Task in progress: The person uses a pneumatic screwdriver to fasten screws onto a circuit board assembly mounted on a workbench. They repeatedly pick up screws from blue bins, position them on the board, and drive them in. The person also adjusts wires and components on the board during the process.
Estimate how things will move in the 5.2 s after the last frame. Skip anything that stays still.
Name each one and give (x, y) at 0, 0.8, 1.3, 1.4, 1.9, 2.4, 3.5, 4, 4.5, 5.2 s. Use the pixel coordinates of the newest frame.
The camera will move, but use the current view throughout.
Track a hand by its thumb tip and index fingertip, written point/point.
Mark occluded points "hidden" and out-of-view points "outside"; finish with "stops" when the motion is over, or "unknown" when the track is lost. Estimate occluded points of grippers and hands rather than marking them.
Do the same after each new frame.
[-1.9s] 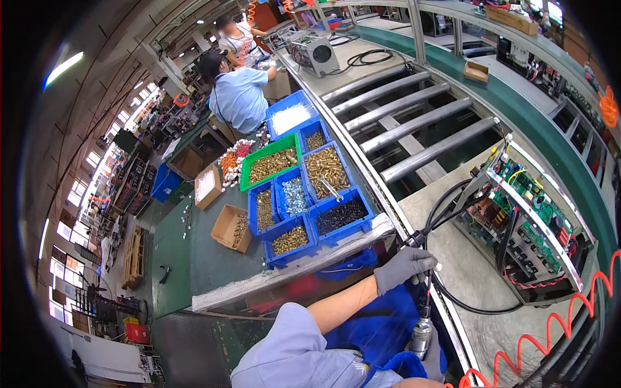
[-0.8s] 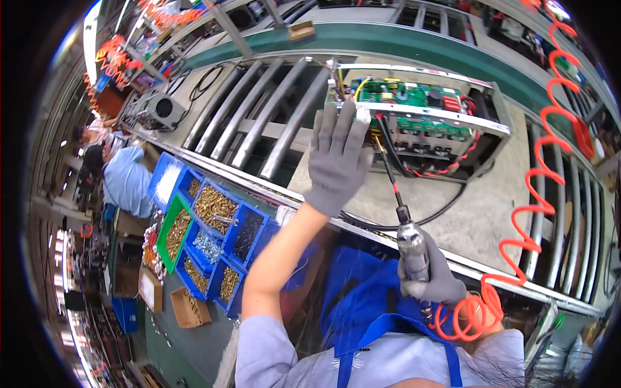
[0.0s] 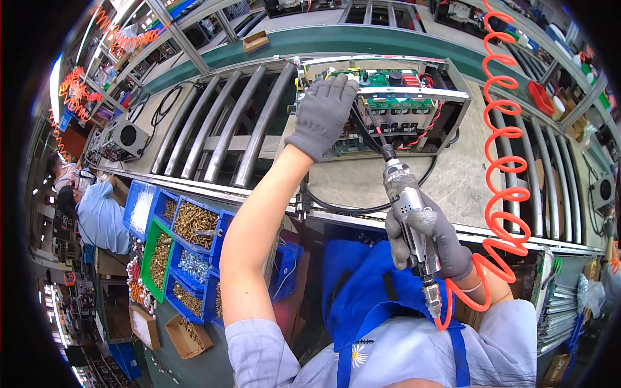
silver pneumatic screwdriver: (409, 209) (432, 203) (433, 195) (430, 197) (420, 191) (401, 202) (410, 255) (452, 192) (447, 163) (445, 166)
left hand: (343, 102)/(353, 80) (349, 102)/(357, 83) (352, 100)/(359, 83) (351, 99)/(358, 83) (352, 98)/(359, 83) (352, 99)/(360, 82) (392, 236)/(400, 209) (392, 213)/(386, 185) (221, 289)/(210, 285) (228, 254)/(231, 243)
right hand: (412, 216)/(395, 213) (454, 137)/(402, 150) (460, 120)/(406, 159) (454, 120)/(400, 162) (432, 119)/(383, 148) (423, 156)/(370, 167) (410, 233)/(388, 248) (425, 194)/(426, 172) (429, 154)/(426, 145) (422, 173)/(423, 156)

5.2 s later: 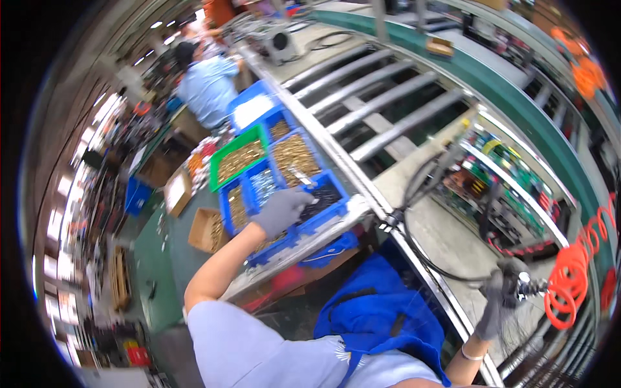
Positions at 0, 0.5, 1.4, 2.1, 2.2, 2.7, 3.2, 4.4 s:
silver pneumatic screwdriver: (512, 285) (517, 331) (525, 340) (525, 335) (525, 335) (528, 338) (535, 352) (555, 342)
small black screw: hidden hidden (448, 265) (451, 254) (452, 254) (475, 260) (514, 259) (520, 241)
yellow ground wire: (488, 141) (488, 141) (488, 141) (488, 141) (488, 141) (488, 141) (488, 141) (493, 176)
left hand: (304, 206)/(314, 200) (304, 192)/(312, 198) (448, 250)/(449, 257) (449, 238)/(448, 262) (451, 238)/(450, 261) (455, 239)/(453, 262) (487, 215)/(477, 216) (477, 180)/(478, 186)
right hand: (494, 275)/(505, 264) (504, 314)/(518, 304) (525, 348)/(535, 339) (526, 343)/(538, 333) (527, 344)/(538, 334) (528, 348)/(539, 336) (542, 363)/(550, 358) (559, 364)/(578, 343)

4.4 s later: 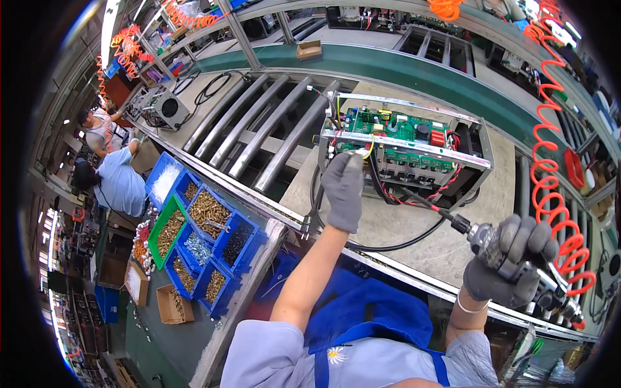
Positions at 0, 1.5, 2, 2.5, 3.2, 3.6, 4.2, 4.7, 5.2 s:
silver pneumatic screwdriver: (511, 262) (376, 65) (352, 50) (356, 42) (331, 32) (326, 40) (326, 49) (315, 67) (308, 69)
left hand: (358, 156)/(363, 160) (340, 140)/(328, 126) (349, 145)/(333, 134) (356, 146)/(343, 139) (348, 146)/(335, 142) (348, 145)/(335, 141) (347, 142)/(336, 134) (365, 227)/(359, 215) (347, 232)/(369, 213)
right hand: (533, 279)/(545, 248) (339, 63)/(332, 42) (327, 38)/(322, 24) (327, 31)/(322, 22) (309, 31)/(310, 20) (305, 29)/(307, 17) (311, 27)/(310, 22) (300, 32)/(301, 24) (289, 32)/(291, 33)

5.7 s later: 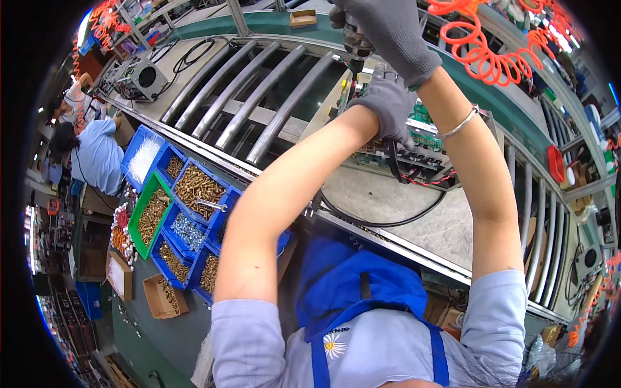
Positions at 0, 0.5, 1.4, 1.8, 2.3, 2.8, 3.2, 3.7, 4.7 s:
silver pneumatic screwdriver: (358, 29) (386, 5) (366, 35) (363, 37) (348, 35) (356, 34) (361, 34) (364, 36) (365, 37)
left hand: (405, 152)/(410, 99) (417, 139)/(411, 100) (372, 140)/(349, 109) (361, 114)/(346, 78) (363, 120)/(345, 91) (361, 121)/(342, 88) (359, 118)/(340, 91) (358, 119)/(341, 90) (361, 121)/(341, 84)

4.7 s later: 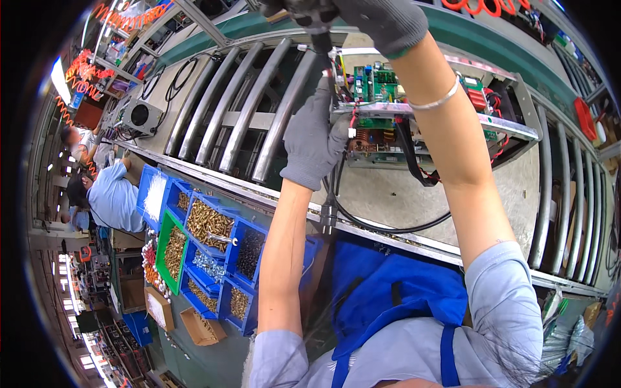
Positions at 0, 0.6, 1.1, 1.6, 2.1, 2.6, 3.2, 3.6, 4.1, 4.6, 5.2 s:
silver pneumatic screwdriver: (312, 12) outside (336, 38) (337, 34) (364, 21) (490, 28) (489, 45) (432, 6) outside (352, 9) (314, 17)
left hand: (359, 120)/(325, 77) (364, 114)/(345, 88) (361, 106)/(344, 98) (366, 111)/(348, 99) (365, 109)/(346, 91) (353, 132)/(328, 94) (352, 127)/(344, 107) (356, 123)/(343, 105) (364, 118)/(349, 107) (372, 114)/(353, 108) (359, 97)/(353, 92)
right hand: outside outside outside outside outside outside (458, 32)/outside (386, 1)/outside outside outside outside

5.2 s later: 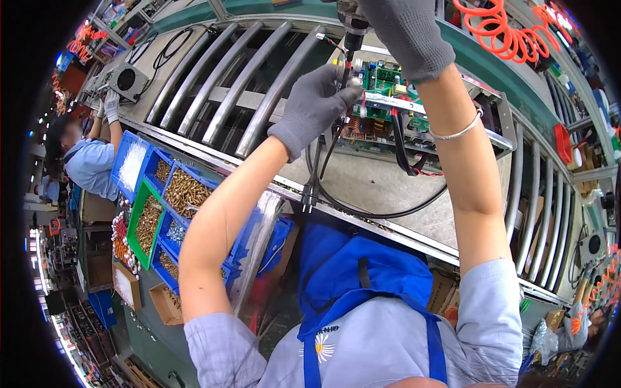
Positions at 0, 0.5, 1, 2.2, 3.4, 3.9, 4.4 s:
silver pneumatic screwdriver: (355, 14) (349, 20) (482, 67) (491, 234) (456, 240) stops
left hand: (361, 89)/(354, 83) (360, 89)/(355, 90) (301, 181)/(282, 124) (387, 188)/(389, 173) (385, 254)/(391, 248) (384, 249)/(389, 256) (384, 243)/(389, 251)

